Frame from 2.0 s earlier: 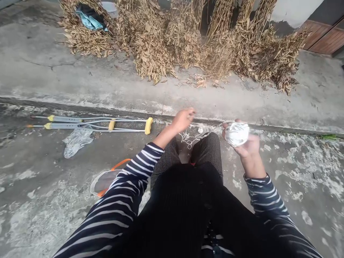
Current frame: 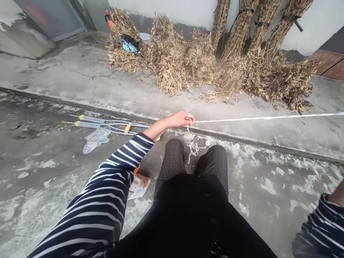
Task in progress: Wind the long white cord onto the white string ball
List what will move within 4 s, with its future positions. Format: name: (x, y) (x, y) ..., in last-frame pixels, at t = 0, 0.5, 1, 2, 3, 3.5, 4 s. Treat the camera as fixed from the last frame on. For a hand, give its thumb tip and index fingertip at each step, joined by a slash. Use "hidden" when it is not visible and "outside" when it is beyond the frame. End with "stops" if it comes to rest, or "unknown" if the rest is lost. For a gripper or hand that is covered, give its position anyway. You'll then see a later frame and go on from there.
white string ball: hidden hidden outside (264, 114) (245, 95) (244, 97) (262, 92)
long white cord: (195, 129) (200, 116) (194, 134) (208, 135) (203, 138) (211, 130) (198, 127)
left hand: (193, 124)/(193, 125) (196, 110)/(200, 108) (186, 117)/(189, 112) (213, 128)/(214, 132) (221, 114)/(226, 104) (218, 128)/(217, 128) (204, 118)/(202, 119)

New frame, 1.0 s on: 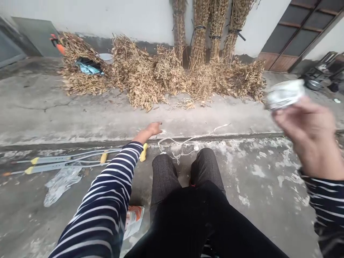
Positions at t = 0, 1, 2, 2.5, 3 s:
white string ball: (285, 95) (233, 112) (211, 102) (213, 102) (225, 96)
long white cord: (180, 143) (192, 142) (188, 146) (194, 137) (181, 137)
left hand: (168, 129)/(170, 124) (195, 135)/(197, 137) (199, 120)/(201, 110) (199, 133)/(199, 133) (185, 127)/(184, 128)
right hand: (267, 106)/(267, 92) (234, 120)/(234, 106) (207, 115)/(216, 96) (210, 110)/(217, 97) (223, 105)/(231, 91)

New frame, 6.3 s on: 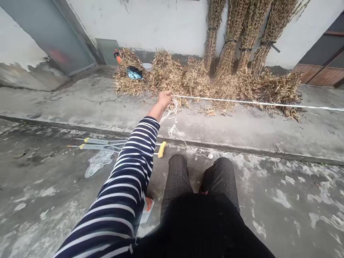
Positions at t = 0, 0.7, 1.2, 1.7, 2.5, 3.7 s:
white string ball: hidden (337, 148) (281, 134) (269, 126) (239, 115) (224, 150)
long white cord: (175, 111) (232, 164) (255, 143) (244, 147) (235, 140) (209, 124)
left hand: (173, 98)/(175, 96) (216, 123)/(220, 124) (253, 151)/(254, 146) (247, 149)/(242, 155) (237, 140)/(236, 141) (200, 109)/(208, 101)

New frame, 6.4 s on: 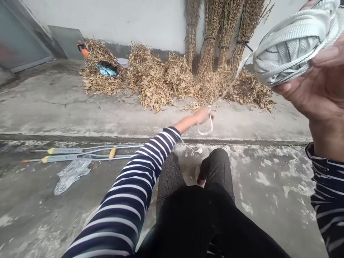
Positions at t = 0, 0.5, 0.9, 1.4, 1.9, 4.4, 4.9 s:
white string ball: (296, 44) (286, 93) (278, 95) (228, 116) (228, 119) hidden (275, 51)
long white cord: (210, 125) (189, 132) (195, 139) (206, 152) (203, 146) (211, 138) (199, 140)
left hand: (208, 117)/(210, 122) (192, 117)/(192, 120) unknown
right hand: (290, 58)/(300, 44) (294, 104)/(285, 78) (285, 102)/(277, 81) (232, 119)/(225, 107) (232, 124)/(229, 110) unknown

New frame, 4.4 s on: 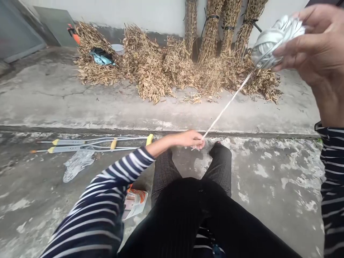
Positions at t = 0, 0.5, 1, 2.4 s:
white string ball: hidden (281, 25) (239, 82) (203, 142)
long white cord: (207, 133) (195, 135) (182, 138) (189, 150)
left hand: (202, 142)/(201, 146) (204, 118)/(206, 122) (171, 124)/(175, 124) (193, 123)/(193, 128)

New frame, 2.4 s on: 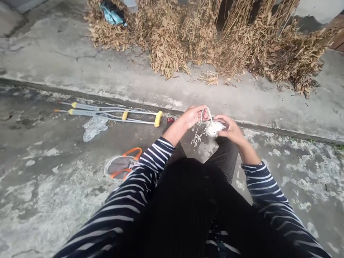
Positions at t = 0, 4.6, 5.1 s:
long white cord: (198, 133) (179, 95) (168, 93)
left hand: (208, 105)/(207, 111) (166, 81)/(167, 83) (156, 81)/(157, 83)

